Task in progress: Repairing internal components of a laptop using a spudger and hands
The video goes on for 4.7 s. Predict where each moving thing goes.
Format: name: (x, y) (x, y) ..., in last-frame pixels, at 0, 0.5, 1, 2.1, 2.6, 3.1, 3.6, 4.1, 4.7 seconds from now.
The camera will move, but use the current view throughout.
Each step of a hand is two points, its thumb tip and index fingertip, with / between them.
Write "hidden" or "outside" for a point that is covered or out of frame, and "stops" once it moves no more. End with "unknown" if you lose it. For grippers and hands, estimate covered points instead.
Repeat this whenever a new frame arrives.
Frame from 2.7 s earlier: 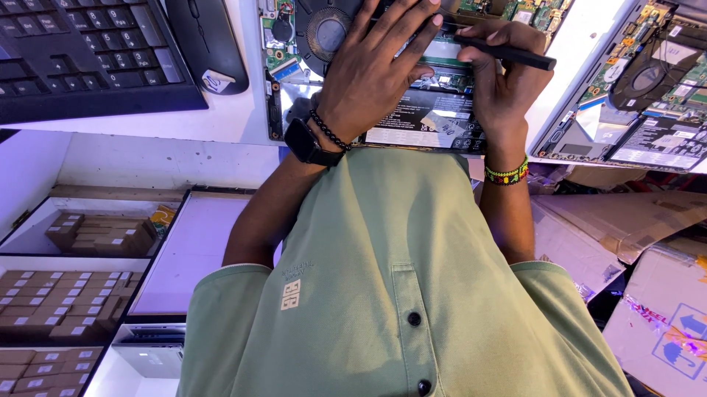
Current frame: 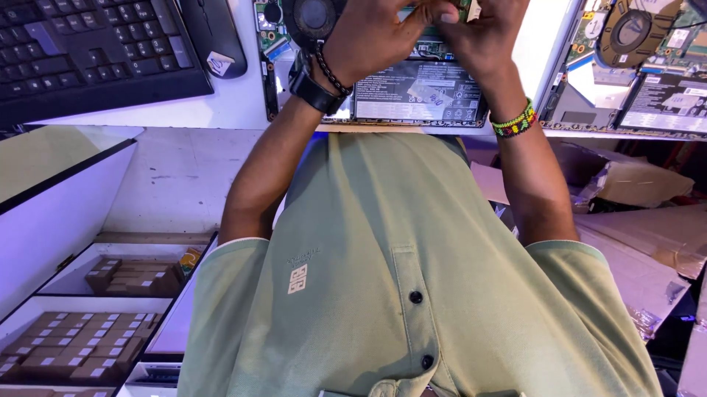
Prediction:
black precision screwdriver: hidden outside (700, 88) outside (657, 108) (605, 127) (553, 147) (565, 151) (595, 138)
tiny metal screw: hidden hidden hidden (647, 58) (584, 80) (568, 70) (554, 76) (551, 82) (557, 84)

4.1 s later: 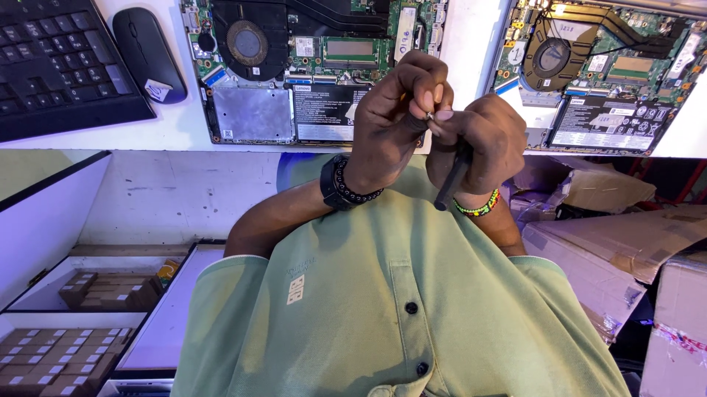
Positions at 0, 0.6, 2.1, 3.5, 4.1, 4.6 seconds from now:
black precision screwdriver: (454, 178) (479, 166) (453, 184) (547, 78) (567, 138) (443, 191)
tiny metal screw: (430, 115) (435, 118) (444, 129) hidden hidden (426, 123)
left hand: (428, 111)/(427, 110) (436, 111)/(430, 111) (440, 114)/(438, 127) (436, 103)/(438, 99) (426, 107)/(428, 107) (409, 120)/(416, 116)
right hand: (442, 115)/(450, 120) (444, 121)/(450, 118) (453, 126)/(452, 123) (556, 37)/(534, 21) (502, 98)/(518, 103) (432, 132)/(438, 121)

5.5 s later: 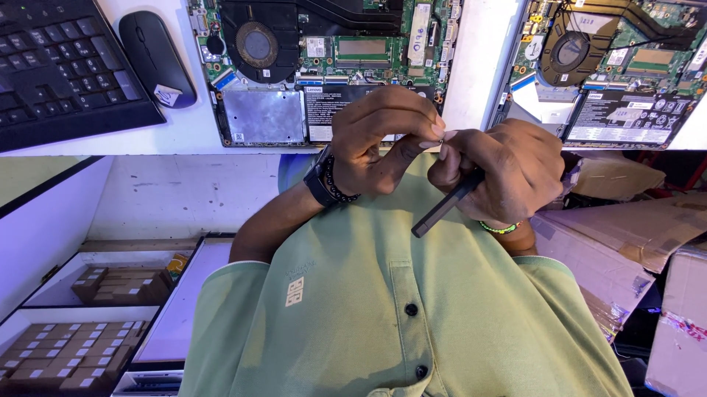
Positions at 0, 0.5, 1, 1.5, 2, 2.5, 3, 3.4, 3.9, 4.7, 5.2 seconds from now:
black precision screwdriver: (452, 200) (447, 201) (444, 201) (511, 227) (573, 180) (574, 83) (590, 23) (582, 43) (576, 61) (604, 70) (602, 77)
tiny metal screw: (442, 140) (439, 142) (435, 143) (435, 144) (430, 137) (372, 123) (315, 109) (321, 110) (325, 125) (330, 134) (349, 130)
left hand: (427, 135)/(435, 132) (429, 138)/(436, 131) (429, 136)/(433, 134) (429, 140)/(434, 136) (426, 131)/(429, 129) (352, 103)/(348, 103) (318, 106)/(313, 100) (324, 105)/(320, 102) (326, 120)/(324, 118) (330, 128)/(330, 125) (350, 125)/(347, 122)
right hand: (450, 147)/(459, 140) (446, 148)/(459, 143) (445, 152)/(454, 140) (499, 163)/(481, 160) (548, 124)/(536, 111) (550, 45)/(548, 57) (577, 11)/(558, 33) (560, 36)/(552, 4) (518, 59)/(555, 28) (545, 56)/(593, 32) (612, 64)/(575, 17)

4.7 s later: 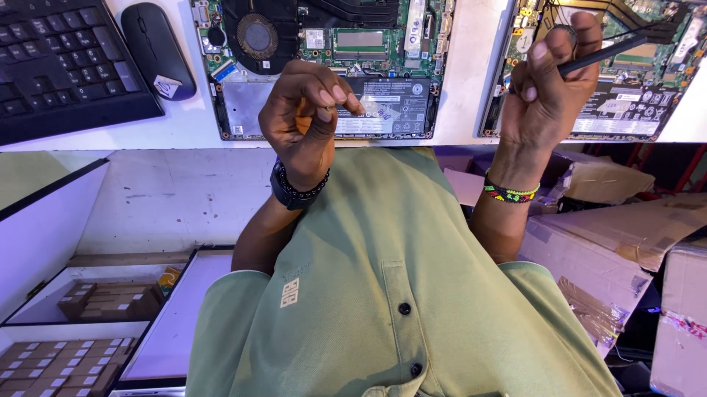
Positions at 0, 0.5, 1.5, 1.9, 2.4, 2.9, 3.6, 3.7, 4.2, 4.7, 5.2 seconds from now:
black precision screwdriver: (589, 58) (588, 61) (611, 44) (566, 70) (537, 137) (506, 143) (475, 119) (473, 118) (468, 102) (461, 38) outside
tiny metal screw: (329, 109) (348, 105) hidden hidden (437, 112) (423, 106) (399, 90) (397, 89) (384, 86) (381, 39) hidden
left hand: (330, 103)/(330, 101) (348, 99)/(346, 98) (360, 97)/(360, 96) (376, 98)/(377, 96) (430, 105)/(434, 106) (411, 103)/(417, 103) (391, 86)/(391, 87) (389, 84)/(389, 86) (372, 81)/(379, 79) (306, 53)/(302, 16) (371, 58)/(374, 23)
right hand: (533, 47)/(577, 22) (597, 47)/(560, 7) (554, 39)/(582, 23) (603, 40)/outside (547, 149)/(522, 121) (496, 149)/(487, 122) (457, 117)/(449, 110) (453, 114)/(446, 113) (443, 97)/(461, 95) (445, 35)/(470, 20) outside

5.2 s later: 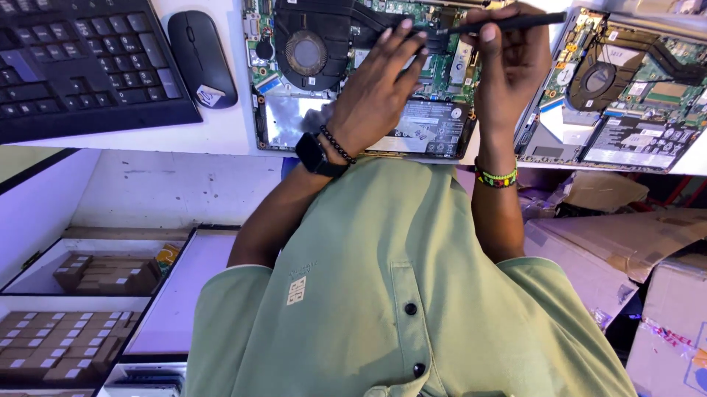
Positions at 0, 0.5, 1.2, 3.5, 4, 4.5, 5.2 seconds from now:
black precision screwdriver: (505, 24) (498, 13) (476, 15) hidden (469, 40) (555, 61) (514, 102)
left hand: (418, 82)/(428, 50) (445, 88)/(441, 51) (448, 96)/(444, 48) unknown
right hand: (491, 28)/(498, 19) (481, 12)/(489, 4) (462, 9)/(461, 11) (469, 6)/(471, 32) (450, 13)/(466, 20) (544, 66)/(532, 72) (505, 117)/(502, 114)

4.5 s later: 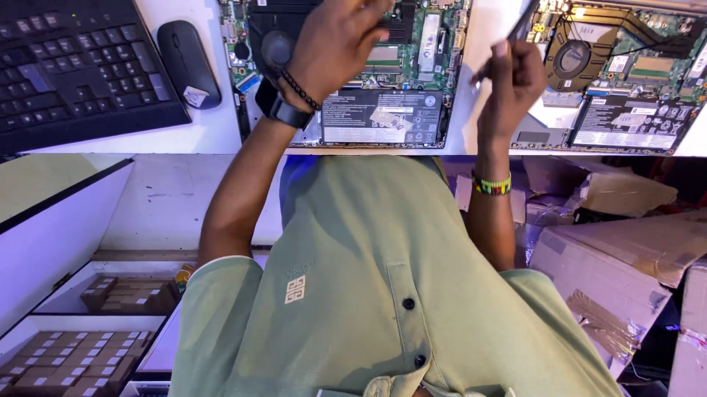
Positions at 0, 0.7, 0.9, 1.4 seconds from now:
black precision screwdriver: (511, 41) (484, 89) stops
right hand: (500, 46)/(492, 55) (476, 104)/(475, 102) (469, 103)/(476, 100) (475, 106)/(479, 103)

